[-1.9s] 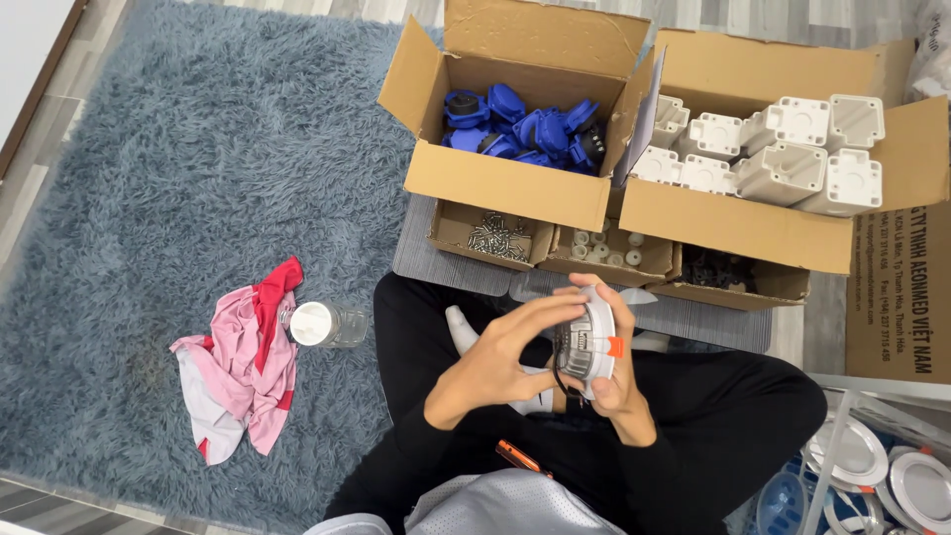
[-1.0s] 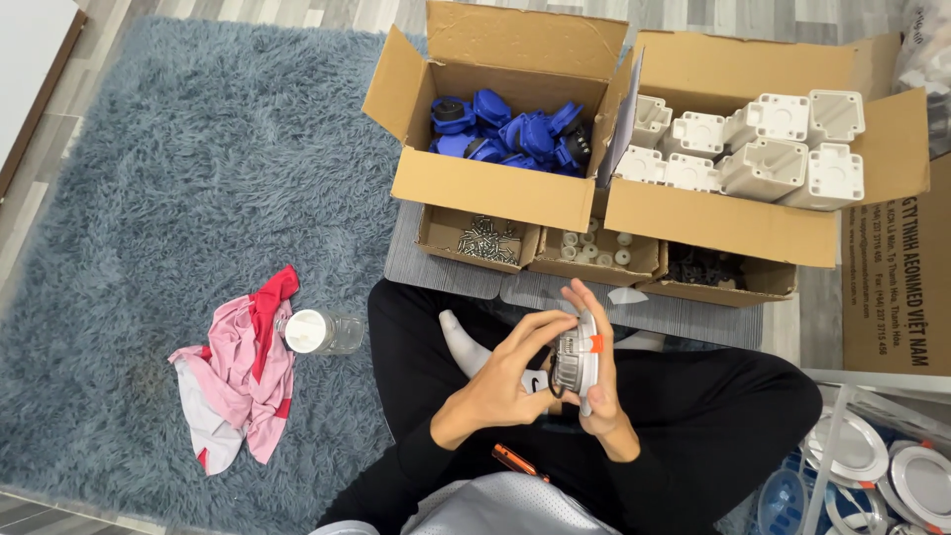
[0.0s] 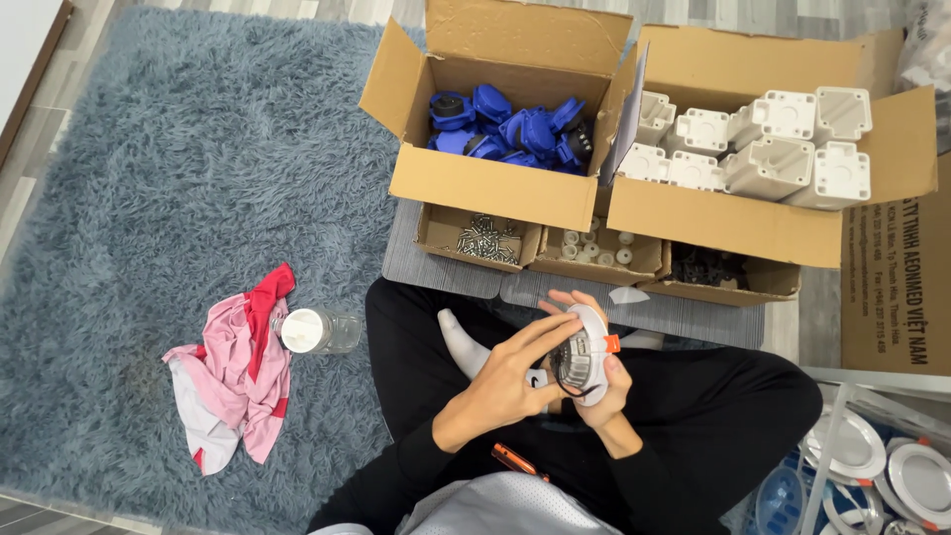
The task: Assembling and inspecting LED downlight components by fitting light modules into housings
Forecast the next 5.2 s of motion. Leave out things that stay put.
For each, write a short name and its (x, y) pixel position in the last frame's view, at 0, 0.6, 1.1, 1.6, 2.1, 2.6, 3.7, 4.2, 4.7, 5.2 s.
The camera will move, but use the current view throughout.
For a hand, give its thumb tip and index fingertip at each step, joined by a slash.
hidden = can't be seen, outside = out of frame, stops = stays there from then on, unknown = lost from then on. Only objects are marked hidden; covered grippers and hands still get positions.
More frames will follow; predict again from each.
round white LED downlight with orange clips: (584, 355) (582, 370) (577, 379) (568, 370) (561, 367) (560, 360) (568, 364) (564, 368) (574, 365) (574, 383)
left hand: (579, 386)/(578, 324) (584, 396)/(580, 341) (573, 405)/(572, 350) (574, 405)/(568, 336) (568, 401)/(563, 337) (561, 394)/(555, 331) (548, 374)/(550, 346) (531, 371)/(549, 385) (532, 391)/(545, 322) (535, 374)/(560, 357)
right hand: (611, 362)/(580, 291) (593, 384)/(578, 315) (590, 393)/(571, 320) (594, 362)/(564, 313) (577, 371)/(564, 315) (554, 368)/(549, 361) (578, 389)/(580, 354) (588, 373)/(576, 344) (595, 378)/(608, 327) (592, 394)/(599, 361)

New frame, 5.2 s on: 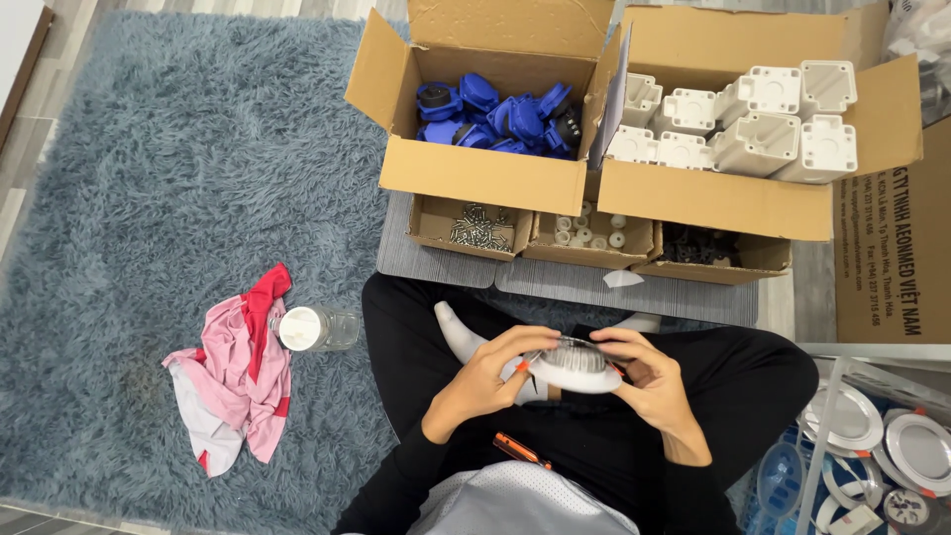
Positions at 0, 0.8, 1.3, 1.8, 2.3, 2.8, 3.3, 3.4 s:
left hand: (534, 360)/(559, 342) (537, 362)/(550, 331) (544, 374)/(552, 337) (540, 377)/(555, 349) (550, 378)/(556, 346) (548, 372)/(554, 339) stops

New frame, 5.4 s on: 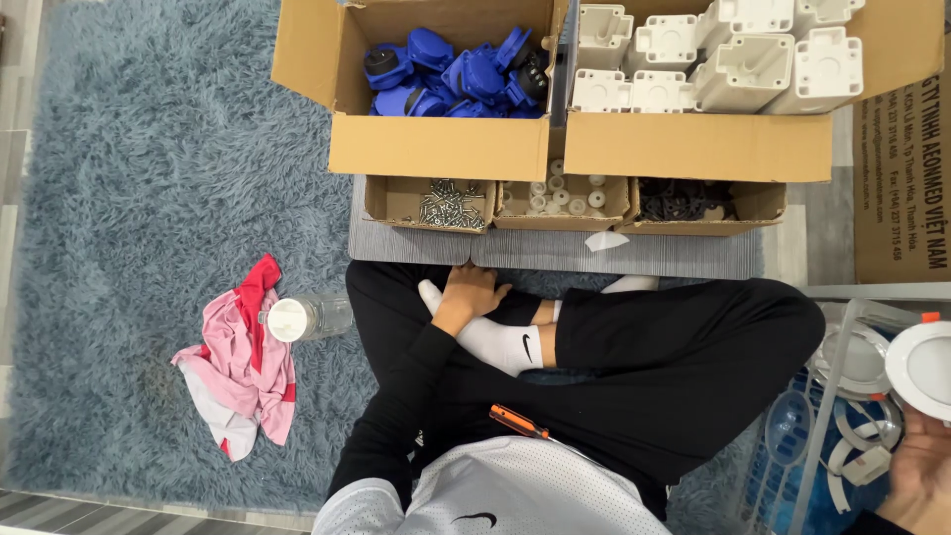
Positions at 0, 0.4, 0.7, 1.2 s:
round white LED downlight with orange clips: (930, 370) (942, 375) outside outside
right hand: outside (950, 413)/(946, 386) outside outside

